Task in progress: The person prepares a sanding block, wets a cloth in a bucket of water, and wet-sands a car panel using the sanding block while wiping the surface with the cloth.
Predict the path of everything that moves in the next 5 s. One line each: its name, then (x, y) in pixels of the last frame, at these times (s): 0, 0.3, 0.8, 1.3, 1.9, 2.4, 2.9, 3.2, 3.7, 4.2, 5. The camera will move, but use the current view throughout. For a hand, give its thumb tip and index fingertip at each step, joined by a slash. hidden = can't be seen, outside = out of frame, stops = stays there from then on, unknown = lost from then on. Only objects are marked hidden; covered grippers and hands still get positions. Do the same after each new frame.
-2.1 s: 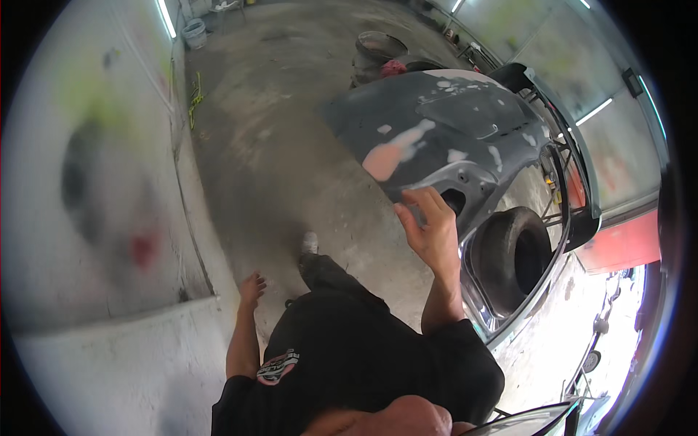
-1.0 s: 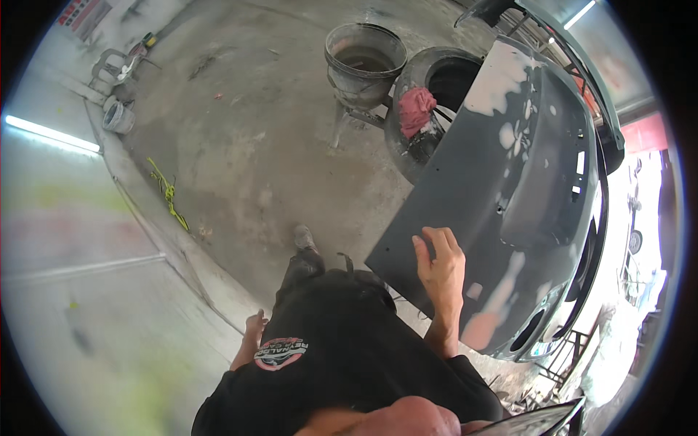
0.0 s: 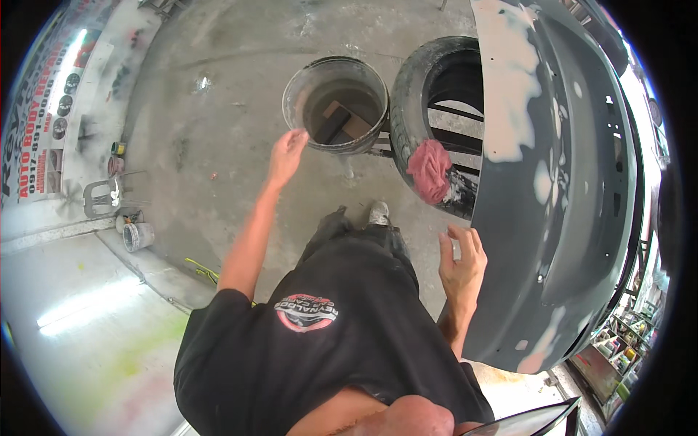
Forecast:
wooden sanding block: (349, 122) (349, 122) (342, 93) (343, 48) (418, 130) (415, 141) (380, 130) (316, 93) (288, 50) (319, 46) outside
left hand: (303, 134)/(302, 130) (344, 119)/(330, 115) (348, 101)/(341, 105) (339, 64)/(354, 73) (355, 143)/(354, 136) (360, 120)/(357, 121) (265, 104)/(259, 99) (216, 210)/(213, 213) (208, 153)/(213, 158) (249, 75)/(248, 79) (294, 28)/(287, 33)
right hand: (444, 236)/(452, 228) (456, 246)/(463, 242) (406, 182)/(412, 176) (344, 107)/(373, 71) (428, 159)/(425, 145) (444, 159)/(423, 147) (434, 136)/(390, 124) (387, 100)/(338, 92) (326, 38)/(320, 52) (357, 48)/(345, 57) (390, 12)/(392, 21)

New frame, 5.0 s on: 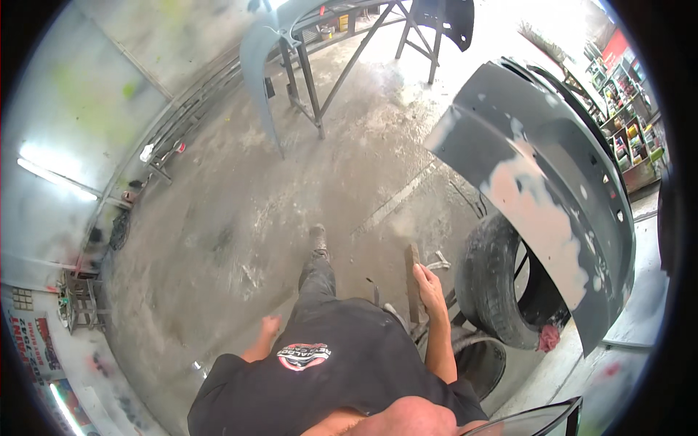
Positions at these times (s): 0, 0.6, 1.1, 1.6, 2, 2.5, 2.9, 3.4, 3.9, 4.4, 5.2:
wooden sanding block: (412, 281) hidden hidden hidden (377, 249) (387, 238) (399, 362) (392, 423) outside outside outside
yellow-backed sandpaper sheet: hidden (337, 11) (337, 11) (357, 11) (376, 111) (395, 212) (404, 351) (405, 421) outside outside outside
left hand: (282, 315)/(279, 323) (333, 130)/(326, 131) (351, 34)/(346, 23) (354, 17)/(350, 10) (368, 106)/(377, 108) (393, 212)/(415, 229) (419, 333)/(418, 366) (415, 414)/(412, 425) (440, 431)/outside outside outside
right hand: (415, 266)/(410, 264) (391, 281)/(389, 298) (409, 243)/(404, 261) (402, 242)/(395, 258) (386, 231)/(396, 244) (391, 221)/(420, 250) (394, 351)/(419, 376) (392, 423)/(408, 435) outside outside outside

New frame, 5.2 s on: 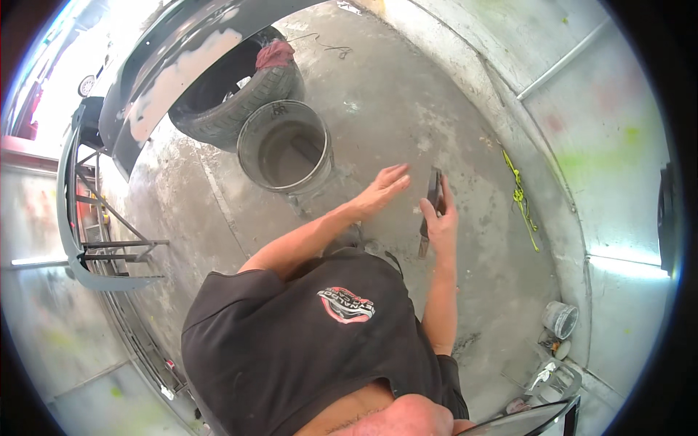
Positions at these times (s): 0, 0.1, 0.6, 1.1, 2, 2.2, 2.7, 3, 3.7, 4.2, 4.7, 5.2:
grey plastic bucket: (285, 147) (285, 147) (285, 147) (284, 143) (362, 97) (387, 87) (379, 69) (361, 66) (354, 42) (329, 22) (293, 11) (280, 8)
wooden sanding block: (430, 213) (449, 215) hidden hidden (504, 135) (477, 81) (450, 29) outside outside outside outside outside
yellow-backed sandpaper sheet: (432, 199) (450, 206) hidden hidden (502, 131) (474, 76) (442, 26) outside outside outside outside outside
left hand: (405, 182)/(399, 165) (363, 176)/(367, 183) (323, 192)/(318, 199) (290, 168)/(278, 200) (332, 87)/(330, 100) (351, 82)/(350, 92) (374, 72)/(374, 82) (357, 69)/(358, 76) (351, 40)/(356, 54) (330, 21)/(337, 26) (292, 9)/(298, 15) (275, 6)/(285, 14)
right hand: (422, 201)/(440, 180) (440, 211)/(458, 200) (451, 264)/(458, 269) (465, 220)/(474, 222) (494, 127)/(498, 133) (469, 72)/(473, 73) (437, 23)/(441, 25) outside outside outside outside outside

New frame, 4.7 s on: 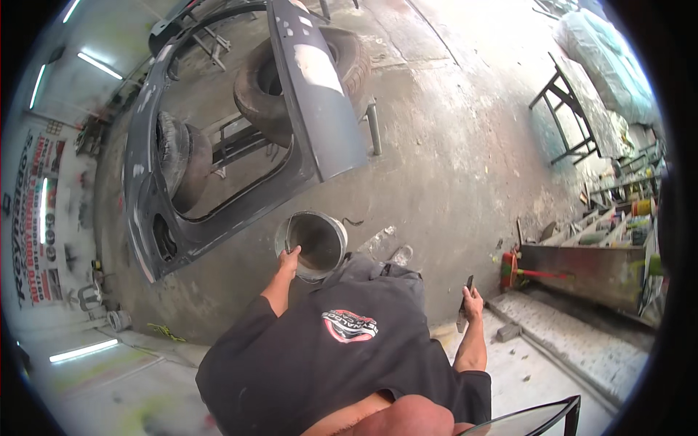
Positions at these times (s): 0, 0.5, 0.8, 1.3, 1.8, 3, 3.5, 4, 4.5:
grey plastic bucket: (312, 246) (363, 232) (374, 216) (380, 185) (398, 174) (400, 168) stops
wooden sanding block: (465, 304) (510, 280) (520, 253) (532, 213) (514, 189) (449, 189) (451, 206) (467, 153) (457, 151)
yellow-backed sandpaper sheet: (468, 292) (512, 267) (520, 242) (528, 205) (508, 182) (446, 187) (446, 199) (463, 145) (453, 146)
left hand: (300, 245)/(293, 248) (353, 224)/(340, 234) (372, 211)/(358, 222) (389, 174)/(377, 189) (395, 177)/(401, 188) (410, 214)/(401, 213) (401, 150)/(404, 160) (347, 61)/(334, 59) (306, 103)/(299, 104)
right hand: (463, 288)/(475, 287) (507, 266)/(507, 264) (508, 260)/(508, 264) (525, 203)/(526, 210) (504, 180)/(506, 181) (455, 178)/(441, 196) (451, 192)/(438, 205) (465, 133)/(457, 149) (461, 152)/(464, 158)

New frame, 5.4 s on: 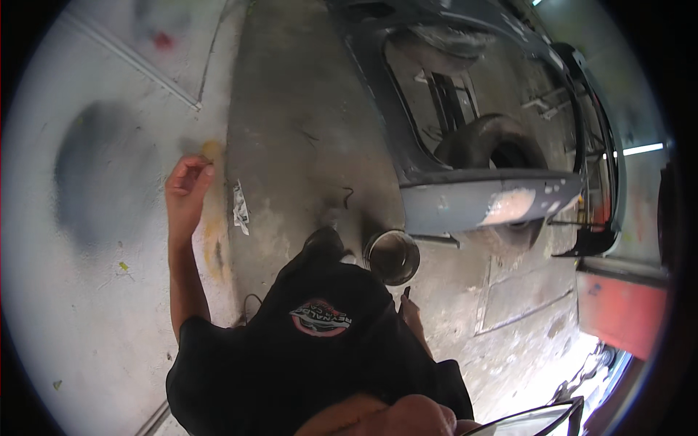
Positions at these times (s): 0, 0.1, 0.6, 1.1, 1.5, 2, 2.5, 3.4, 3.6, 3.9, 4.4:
wooden sanding block: (405, 299) (400, 291) hidden hidden hidden hidden hidden (251, 166) (268, 199) (296, 228) (274, 281)
yellow-backed sandpaper sheet: (406, 294) (402, 287) hidden hidden hidden hidden hidden (258, 168) (276, 202) (307, 236) (279, 289)
pink cloth: hidden hidden hidden hidden outside outside outside outside outside outside (525, 265)
left hand: (210, 170)/(206, 169) (210, 168)/(207, 167) (56, 133)/(53, 94) (66, 69)/(64, 35) outside outside outside outside unknown
right hand: (399, 296)/(401, 300) (394, 291)/(396, 294) (376, 271)/(379, 278) (353, 233)/(356, 242) (342, 195)/(345, 204) (328, 160)/(327, 170) (303, 138)/(295, 152) (256, 158)/(252, 173) (275, 192)/(272, 211) (312, 234)/(306, 229) (278, 305)/(284, 285)

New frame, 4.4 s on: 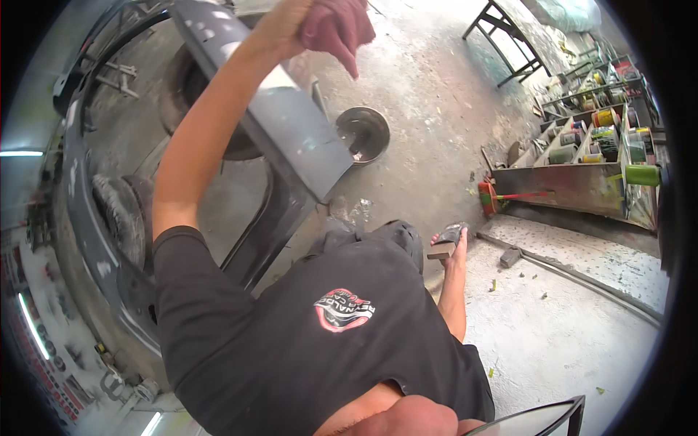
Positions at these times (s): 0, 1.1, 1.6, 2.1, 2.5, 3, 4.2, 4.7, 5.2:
wooden sanding block: (446, 242) (366, 158) (354, 168) (391, 143) (420, 83) (391, 98) (271, 58) (268, 62) (260, 74)
yellow-backed sandpaper sheet: (450, 234) (363, 150) (373, 143) (386, 134) (413, 74) (381, 90) (255, 47) (253, 48) (252, 65)
pink cloth: (336, 29) hidden hidden (368, 115) (345, 11) (257, 59) (216, 35) (218, 36) (213, 41)
left hand: outside (352, 155)/(351, 153) (346, 180)/(343, 180) (356, 124)/(361, 125) (305, 37)/(312, 36) (257, 85)/(242, 69) (225, 45)/(212, 37) (221, 50)/(211, 41) (215, 56)/(204, 48)
right hand: (466, 229)/(444, 231) (358, 148)/(368, 148) (352, 155)/(355, 155) (388, 130)/(382, 135) (418, 66)/(408, 75) (381, 85)/(371, 83) (252, 58)/(251, 39) (254, 63)/(256, 45) (255, 83)/(253, 56)

